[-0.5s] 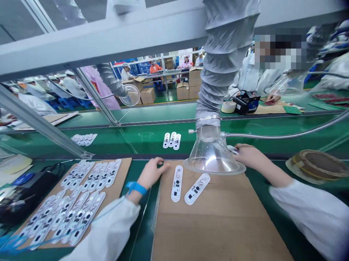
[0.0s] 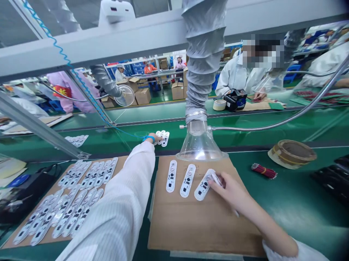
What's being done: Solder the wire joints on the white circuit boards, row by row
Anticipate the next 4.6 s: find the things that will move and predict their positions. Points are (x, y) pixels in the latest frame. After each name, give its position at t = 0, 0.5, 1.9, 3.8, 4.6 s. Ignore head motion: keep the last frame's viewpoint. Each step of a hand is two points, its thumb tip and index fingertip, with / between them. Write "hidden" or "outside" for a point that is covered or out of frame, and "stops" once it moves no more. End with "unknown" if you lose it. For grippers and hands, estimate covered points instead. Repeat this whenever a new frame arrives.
white oval circuit board: (165, 139) (165, 139) (165, 139) (142, 143) (164, 186)
white oval circuit board: (157, 136) (152, 136) (174, 187) stops
white oval circuit board: (161, 137) (155, 138) (182, 185) stops
white oval circuit board: (188, 181) (188, 181) (195, 182) (200, 185) (200, 185)
white oval circuit board: (204, 185) (206, 186) (202, 175) (209, 189) (209, 189)
white oval circuit board: hidden (235, 204) (218, 187) stops
left hand: (164, 137)/(160, 136) (157, 134)/(153, 134) (157, 162)/(153, 164) (137, 151)/(133, 154) (163, 188)/(156, 192)
right hand: (208, 180)/(212, 179) (226, 182)/(229, 171) (198, 183)/(192, 179) (191, 195)/(185, 187) (192, 194)/(187, 184)

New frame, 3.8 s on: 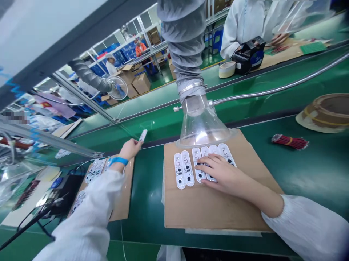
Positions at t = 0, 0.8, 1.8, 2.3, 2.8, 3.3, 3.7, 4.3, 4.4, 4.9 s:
white oval circuit board: (143, 136) (171, 173) (176, 179) stops
black soldering iron: hidden hidden hidden hidden outside (289, 180) (293, 183) (288, 182) stops
thin solder wire: hidden hidden (234, 207) (196, 152) (189, 161) (189, 164) (191, 165) stops
left hand: (144, 143)/(141, 147) (174, 175)/(167, 180) (209, 200)/(200, 209) (182, 160)/(180, 163) (183, 164)/(181, 168) (178, 165)/(175, 169) (177, 166)/(174, 169) (179, 167)/(178, 172) stops
right hand: (203, 178)/(195, 171) (203, 177)/(197, 169) (268, 211)/(271, 224) unknown

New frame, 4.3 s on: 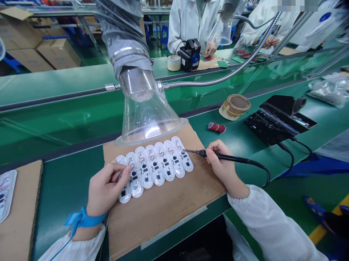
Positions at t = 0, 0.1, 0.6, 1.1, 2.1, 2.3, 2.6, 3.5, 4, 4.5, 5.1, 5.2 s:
black soldering iron: (218, 156) (218, 156) (218, 156) (216, 156) (211, 158) (210, 158) (210, 158) (207, 159) (206, 159) (208, 159) (199, 162) (199, 162)
thin solder wire: (146, 161) (146, 161) (144, 162) (146, 162) (140, 163) (140, 163) (143, 164) (140, 165) (141, 165) (129, 165) (134, 166) (134, 166)
left hand: (127, 167)/(125, 174) (129, 167)/(127, 174) (125, 167)/(124, 173) (128, 168)/(128, 173) (122, 167)/(121, 173) (123, 167)/(122, 173) (126, 170)/(126, 175) (122, 169)/(121, 175) (124, 169)/(123, 175) (109, 170)/(108, 176) (116, 171)/(116, 176) (117, 171)/(117, 176)
right hand: (206, 148)/(208, 153) (205, 148)/(208, 153) (206, 147)/(209, 153) (202, 149)/(206, 155) (200, 148)/(203, 156) (198, 149)/(201, 156) (197, 149)/(201, 157) (194, 151)/(198, 157) (193, 151)/(197, 158) (196, 150)/(198, 157) (187, 153)/(190, 160) (186, 154)/(189, 161)

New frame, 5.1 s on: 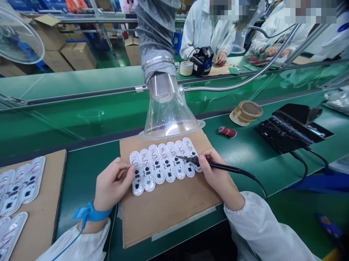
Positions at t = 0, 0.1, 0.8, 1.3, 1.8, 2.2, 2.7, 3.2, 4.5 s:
black soldering iron: (210, 164) (210, 164) (207, 164) (207, 162) (200, 164) (198, 165) (197, 165) (196, 166) (187, 164)
thin solder wire: (148, 162) (148, 163) (147, 163) (147, 163) (140, 162) (142, 163) (140, 163) (141, 163) (134, 163)
left hand: (133, 165)/(133, 170) (134, 165)/(133, 170) (132, 166)/(131, 171) (132, 166)/(132, 171) (126, 164)/(125, 171) (130, 165)/(130, 170) (127, 164)/(126, 171) (128, 165)/(128, 171) (120, 164)/(120, 169)
right hand: (198, 155)/(201, 162) (198, 155)/(201, 162) (195, 156)/(198, 162) (194, 153)/(197, 160) (189, 154)/(192, 162) (186, 156)/(191, 163) (186, 157)/(189, 163) (183, 159)/(187, 164) (175, 157)/(179, 163)

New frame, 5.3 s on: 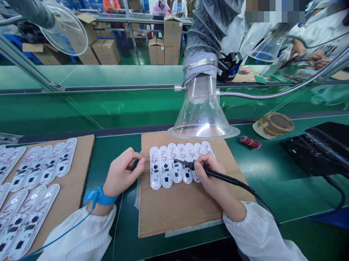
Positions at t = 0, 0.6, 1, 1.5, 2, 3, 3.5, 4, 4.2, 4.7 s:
black soldering iron: (208, 171) (205, 171) (205, 171) (204, 171) (201, 174) (199, 175) (198, 176) (190, 176) stops
thin solder wire: (154, 159) (154, 159) (155, 161) (148, 159) (149, 160) (148, 160) (148, 160) (143, 160) stops
left hand: (142, 157)/(141, 163) (141, 157)/(141, 163) (144, 158)/(143, 165) (137, 156)/(137, 162) (138, 157)/(137, 163) (137, 156)/(136, 163) stops
right hand: (193, 162)/(197, 168) (191, 162)/(195, 167) (192, 162)/(195, 167) (191, 169)/(191, 165) (188, 170)/(188, 170) (186, 170)/(185, 171) (184, 172)/(184, 171) (177, 170)/(177, 171) stops

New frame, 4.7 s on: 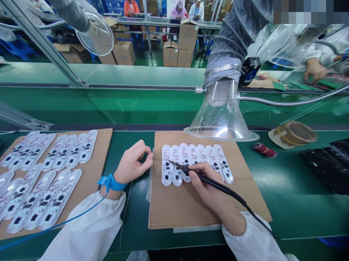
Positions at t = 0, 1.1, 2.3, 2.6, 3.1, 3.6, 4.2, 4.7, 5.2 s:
black soldering iron: (202, 177) (206, 177) (277, 211) (289, 210) (291, 208) (288, 208) (292, 209) (287, 208) (283, 207)
thin solder wire: (158, 157) (156, 153) (217, 177) (211, 178) stops
left hand: (149, 152)/(149, 158) (148, 150)/(148, 157) (204, 176)/(204, 180) (199, 175)/(199, 176) (197, 174)/(198, 178) stops
right hand: (189, 170)/(189, 172) (193, 169)/(191, 170) (260, 199)/(258, 194) (267, 199)/(274, 197) (280, 198)/(274, 201) (278, 198)/(270, 199) (282, 197)/(271, 199) (275, 196)/(267, 198) (270, 197)/(263, 197)

